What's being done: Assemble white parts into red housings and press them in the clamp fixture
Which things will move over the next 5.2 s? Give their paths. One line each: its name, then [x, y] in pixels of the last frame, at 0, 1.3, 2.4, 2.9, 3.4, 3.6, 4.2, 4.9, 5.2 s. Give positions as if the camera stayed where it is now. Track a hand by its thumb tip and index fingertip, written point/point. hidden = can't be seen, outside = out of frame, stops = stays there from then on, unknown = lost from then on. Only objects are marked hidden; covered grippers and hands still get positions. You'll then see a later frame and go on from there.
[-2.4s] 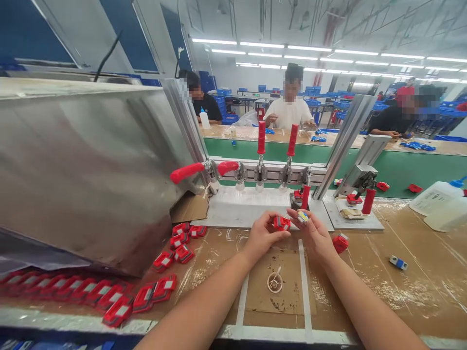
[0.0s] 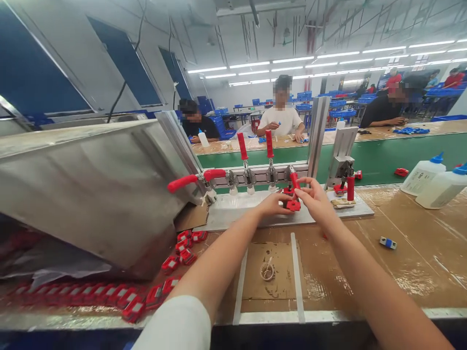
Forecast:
red plastic housing: [293, 205] [289, 194] stops
red plastic housing: [287, 193] [370, 172] [370, 172] [370, 172] [370, 172] hidden hidden hidden hidden
red-handled toggle clamp: [295, 181] [293, 174] [292, 180] [292, 186] [292, 190] stops
red plastic housing: [198, 236] [198, 236] [198, 236] [198, 236] [198, 236] [198, 236] [203, 241] [276, 231] [276, 233]
thin applicator stick: [269, 266] [269, 266] [269, 266] [269, 266] [269, 266] [269, 266] [267, 271] [270, 265] [283, 225]
left hand: [293, 216]/[296, 209] [294, 199]/[290, 195] [292, 196]/[291, 188] [293, 196]/[291, 189] [294, 200]/[290, 188] [283, 212]/[283, 198] [205, 245]/[200, 240] [284, 238]/[282, 228] [285, 244]/[280, 232]
right hand: [294, 190]/[296, 185] [295, 181]/[289, 178] [292, 192]/[290, 187] [290, 201]/[289, 200] [285, 208]/[285, 211] [287, 213]/[286, 209] [265, 266]/[276, 272] [270, 248]/[288, 256] [287, 217]/[298, 229]

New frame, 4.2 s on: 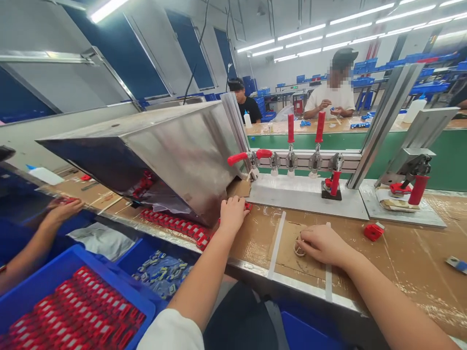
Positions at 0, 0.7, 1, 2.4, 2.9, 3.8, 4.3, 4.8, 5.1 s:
red plastic housing: [247, 206] [312, 214] [311, 216] [313, 216] [313, 216] [313, 214] [313, 203] [315, 209] [315, 207]
white and blue insert: [458, 264] [458, 264] [458, 264] [458, 264] [458, 264] [458, 264] [463, 264] [325, 209] [327, 209]
thin applicator stick: [299, 245] [304, 241] [320, 210] [300, 244] [319, 212] [303, 242] stops
left hand: [248, 209]/[245, 205] [319, 222]/[318, 213] [319, 228]/[315, 215] [318, 226]/[316, 216] [318, 226]/[315, 216] [317, 223]/[317, 208] [318, 209]/[319, 195] [318, 221]/[318, 204] [320, 220]/[319, 205]
right hand: [298, 241]/[308, 248] [306, 227]/[322, 239] [327, 203]/[336, 217] [302, 241]/[317, 246] [323, 205]/[333, 218] [304, 233]/[321, 245] [451, 261]/[447, 255] [322, 212]/[325, 207] [324, 214]/[328, 208]

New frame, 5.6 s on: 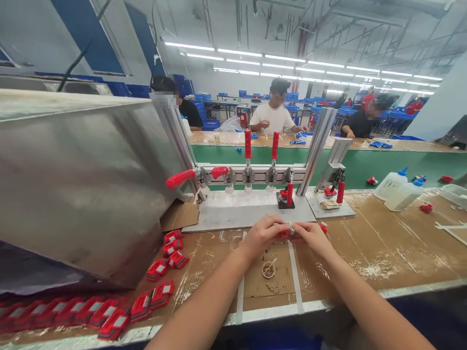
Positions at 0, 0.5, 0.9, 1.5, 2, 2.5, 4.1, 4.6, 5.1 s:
red plastic housing: [285, 232] [322, 231] [344, 214] [344, 200] [333, 193] [332, 190] [333, 193] [333, 193] hidden
white and blue insert: [292, 231] [325, 229] hidden hidden hidden hidden hidden hidden hidden
red-handled toggle clamp: [341, 193] [341, 193] [341, 193] [369, 164] [358, 178] [355, 181] [342, 191] [342, 191] hidden
red plastic housing: [330, 193] [330, 193] [335, 191] [342, 190] [370, 187] [370, 187] [370, 187] hidden hidden
bunch of red housings: [141, 306] [141, 306] [141, 306] [141, 306] [141, 306] [141, 306] [141, 306] [141, 306] [155, 286]
left hand: [283, 234]/[290, 229] [315, 237]/[322, 225] [342, 225]/[338, 214] [340, 210]/[335, 201] [335, 198]/[327, 192] [336, 196]/[328, 190] unknown
right hand: [292, 225]/[287, 229] [314, 231]/[308, 233] [341, 210]/[333, 226] [379, 172]/[374, 162] [368, 183]/[359, 183] [363, 186]/[352, 187] [332, 238]/[329, 232] unknown

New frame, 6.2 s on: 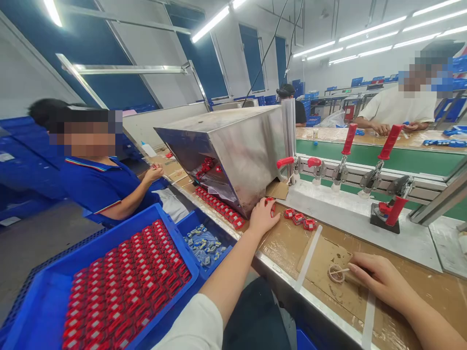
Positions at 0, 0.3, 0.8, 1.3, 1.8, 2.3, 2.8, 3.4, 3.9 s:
bunch of red housings: [270, 206] [277, 216] [289, 225] stops
row of red housings: [231, 216] [231, 216] [237, 221] [250, 237] [269, 223] [272, 215] stops
row of red housings: [215, 203] [215, 203] [215, 203] [215, 203] [215, 203] [219, 207] [230, 220] [280, 234] [287, 250]
left hand: [277, 216]/[274, 203] [287, 229]/[279, 214] [253, 224]/[243, 214] [259, 246]/[252, 229] [276, 235]/[275, 206] [229, 213]/[221, 206] [238, 229]/[230, 212] [294, 253]/[275, 222] [295, 270]/[289, 237]
right hand: [347, 266]/[357, 279] [347, 267]/[355, 279] [352, 268]/[360, 279] [351, 265]/[362, 280] [350, 266]/[360, 280] [352, 269]/[361, 281] [352, 265]/[364, 279] [356, 259]/[371, 275] [356, 255]/[371, 272]

